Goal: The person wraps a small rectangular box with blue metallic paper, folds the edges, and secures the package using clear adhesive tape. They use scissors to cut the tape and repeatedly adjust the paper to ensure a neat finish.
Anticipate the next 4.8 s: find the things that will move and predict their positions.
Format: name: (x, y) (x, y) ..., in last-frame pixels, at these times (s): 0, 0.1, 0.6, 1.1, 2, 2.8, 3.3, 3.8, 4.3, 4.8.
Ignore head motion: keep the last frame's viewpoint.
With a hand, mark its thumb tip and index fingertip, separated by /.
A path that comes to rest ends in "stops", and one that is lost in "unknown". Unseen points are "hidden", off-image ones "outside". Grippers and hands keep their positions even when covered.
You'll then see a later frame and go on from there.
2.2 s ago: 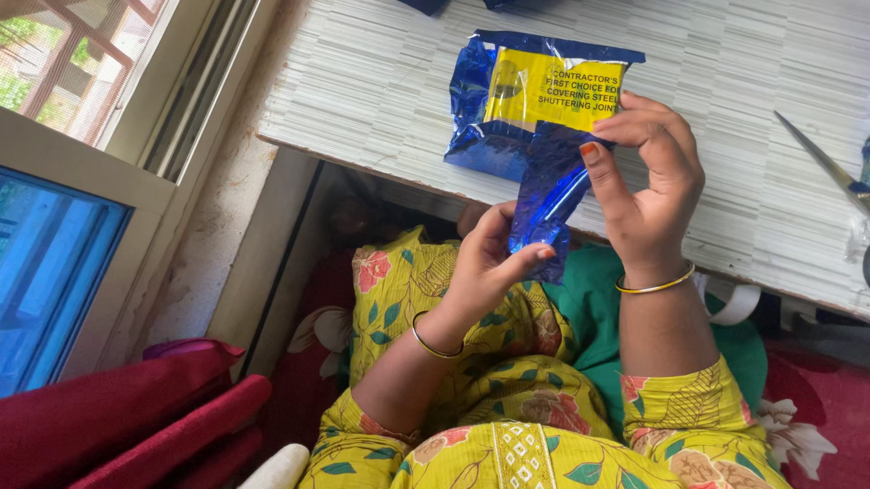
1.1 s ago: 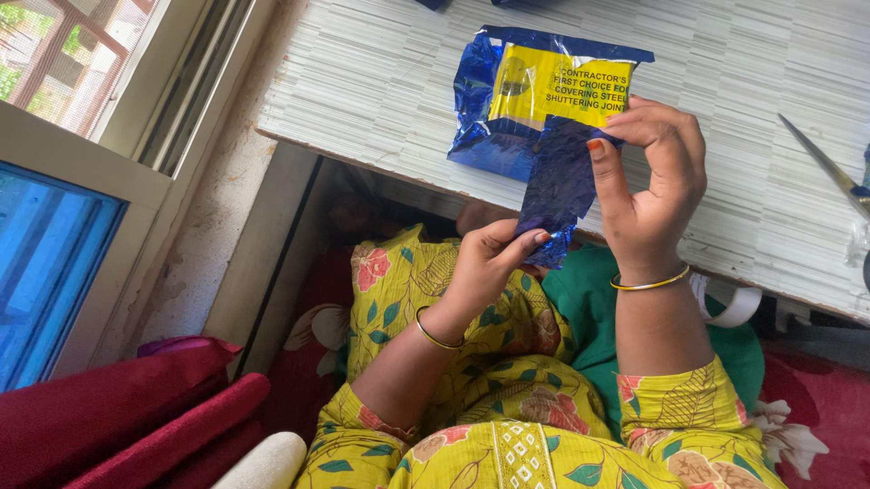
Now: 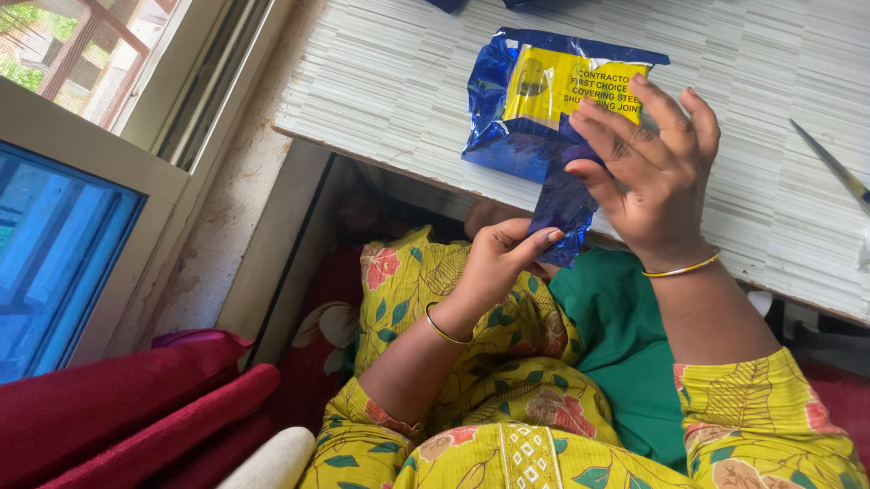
small box in blue foil with yellow label: (560, 102) (560, 102) (560, 102) (564, 105) (570, 111) (575, 106) (584, 117) (576, 121) (564, 99) (549, 76)
strip of blue metallic paper: (568, 193) (568, 190) (579, 178) (578, 194) (592, 192) (597, 204) (600, 193) (596, 187) (599, 154) (596, 111)
left hand: (551, 234)/(562, 235) (551, 236)/(560, 237) (510, 284)/(517, 276) (602, 159)/(614, 90) (604, 163)/(622, 129) (613, 170)/(640, 138) (629, 171)/(640, 135) (595, 171)/(623, 114) (596, 123)/(617, 57) (593, 65)/(597, 20)
right hand: (559, 163)/(572, 119) (570, 173)/(584, 118) (614, 161)/(644, 78) (629, 137)/(635, 125) (643, 155)/(667, 126) (640, 137)/(657, 125) (587, 213)/(628, 195) (597, 203)/(620, 185) (604, 179)/(614, 164) (603, 144)/(629, 119)

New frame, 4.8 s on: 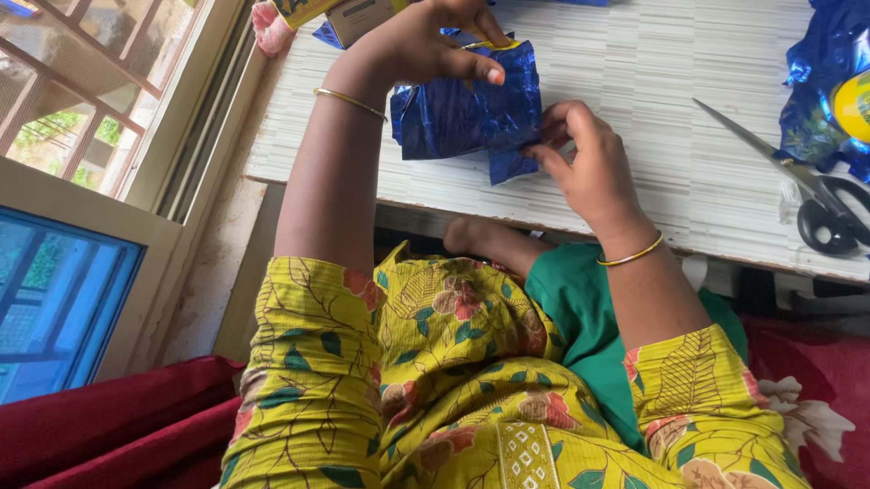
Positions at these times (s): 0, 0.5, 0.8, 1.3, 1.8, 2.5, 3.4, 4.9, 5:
small box in blue foil with yellow label: (466, 98) (467, 71) (469, 79) (471, 82) (474, 114) (476, 126) (473, 128) (482, 135) (484, 135)
strip of blue metallic paper: (514, 122) (512, 84) (513, 61) (514, 59) (525, 106) hidden hidden hidden hidden
left hand: (498, 83)/(497, 43) (489, 26)/(486, 23) (484, 14)/(486, 18) (485, 20)/(487, 25) (504, 80)/(511, 63) (498, 183)/(512, 122) (487, 161)/(478, 137) (491, 136)/(465, 121) (494, 135)/(470, 122)
right hand: (528, 150)/(545, 125) (523, 114)/(565, 62) (512, 112)/(540, 74) (510, 113)/(503, 106) (538, 191)/(493, 171) (615, 110)/(587, 90) (511, 141)/(529, 131) (533, 143)/(562, 79) (556, 118)/(575, 72)

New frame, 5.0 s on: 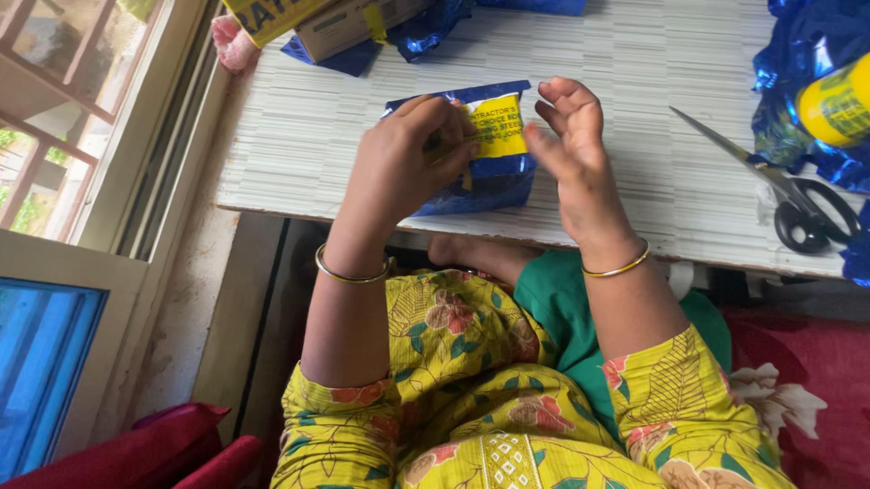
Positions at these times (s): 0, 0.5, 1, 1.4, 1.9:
left hand: (473, 150)/(448, 138) (577, 169)/(583, 160) (682, 143)/(668, 103) (676, 148)/(677, 135) (677, 151)/(671, 139)
right hand: (535, 130)/(550, 80) (723, 150)/(712, 138) (762, 183)/(748, 142) (727, 196)/(707, 178) (689, 206)/(695, 198)

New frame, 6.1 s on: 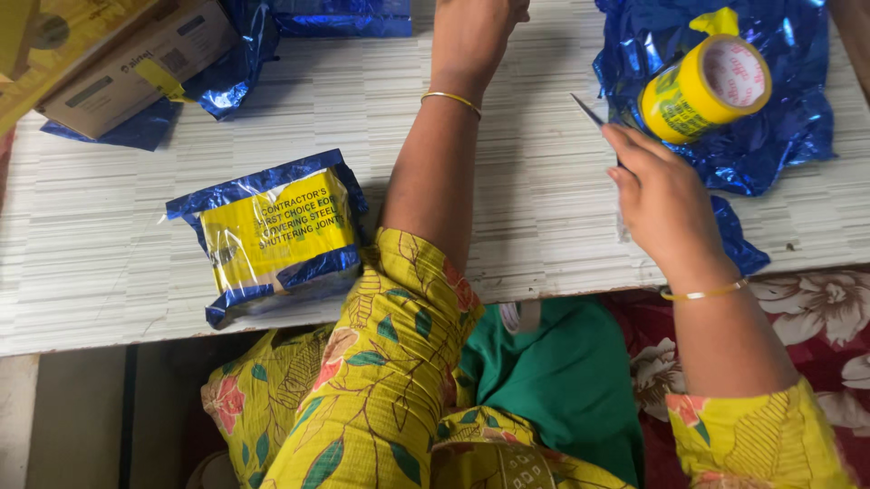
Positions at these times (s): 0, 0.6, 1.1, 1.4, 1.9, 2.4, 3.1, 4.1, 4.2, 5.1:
black-handled scissors: (618, 152) (653, 179) (605, 127) (597, 106) (617, 150) (625, 138) stops
piece of clear tape: hidden hidden hidden hidden hidden (507, 369) (361, 358) (374, 359) (370, 356) (327, 240)
right hand: (607, 171)/(603, 132) (668, 226)/(679, 197) (601, 187)/(645, 137) (610, 156)/(630, 122) (615, 200)/(642, 169) (524, 344)/(508, 302) (349, 338)/(352, 325) (392, 388)/(391, 368) (384, 371)/(388, 352) (283, 220)/(293, 205)

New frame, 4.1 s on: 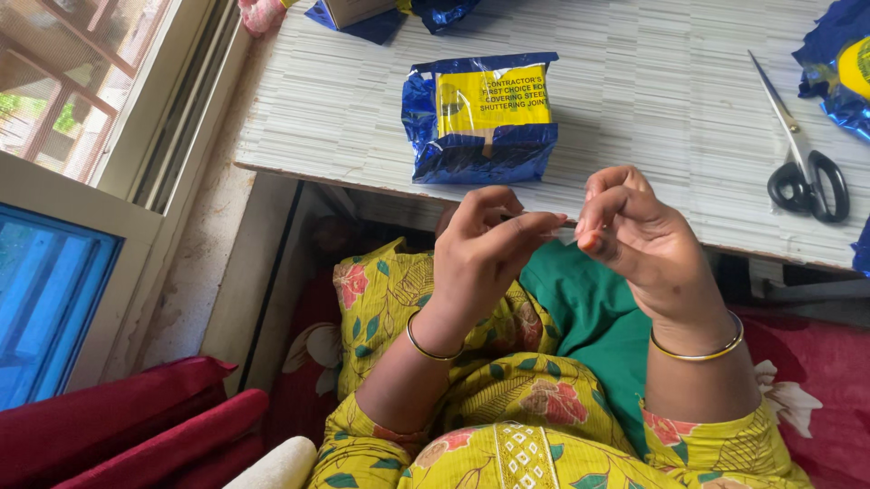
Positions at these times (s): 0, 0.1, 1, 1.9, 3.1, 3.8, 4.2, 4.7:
small box in blue foil with yellow label: (481, 120) (481, 120) (481, 120) (479, 118) (492, 108) (509, 124) (493, 127) (487, 126)
piece of clear tape: (571, 223) (563, 224) (541, 140) hidden hidden hidden hidden hidden
left hand: (549, 236)/(555, 215) (546, 235)/(553, 217) (527, 179)/(538, 172) (501, 147)/(502, 101) (514, 141)/(525, 97) (513, 160)/(499, 67) (526, 209)/(533, 51) (523, 206)/(538, 58)
right hand: (584, 245)/(585, 231) (581, 230)/(587, 218) (530, 104)/(538, 97) (523, 115)/(558, 66) (541, 195)/(628, 105) (695, 55)/(702, 45) (714, 48)/(719, 45) (721, 35)/(726, 39)

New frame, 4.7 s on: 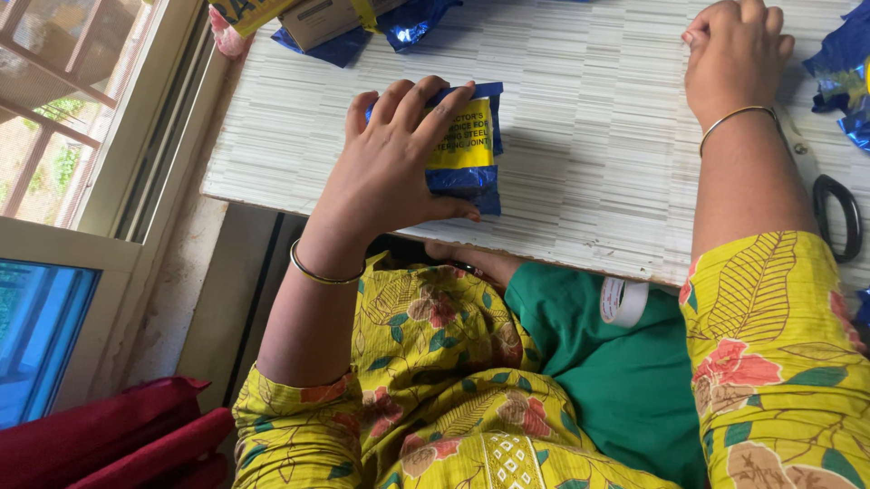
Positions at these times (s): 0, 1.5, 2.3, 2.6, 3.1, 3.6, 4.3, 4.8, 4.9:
black-handled scissors: (805, 160) (786, 166) (772, 202) (749, 169) (765, 165) (753, 156) stops
piece of clear tape: hidden hidden hidden hidden hidden (443, 270) (453, 224) (433, 180) (432, 179)
left hand: (473, 224)/(469, 83) (721, 77)/(722, 75) (725, 85)/(733, 81) (726, 81)/(733, 75) (597, 269)/(611, 259) (446, 271)/(453, 244) (454, 252)/(468, 241) (447, 221)/(471, 211) (445, 220)/(470, 210)
right hand: (695, 37)/(700, 42) (765, 227)/(819, 204) (781, 279)/(832, 220) (779, 219)/(790, 174) (784, 209)/(796, 174) (442, 287)/(449, 263) (443, 209)/(450, 210) (402, 146)/(409, 139) (401, 141)/(409, 137)

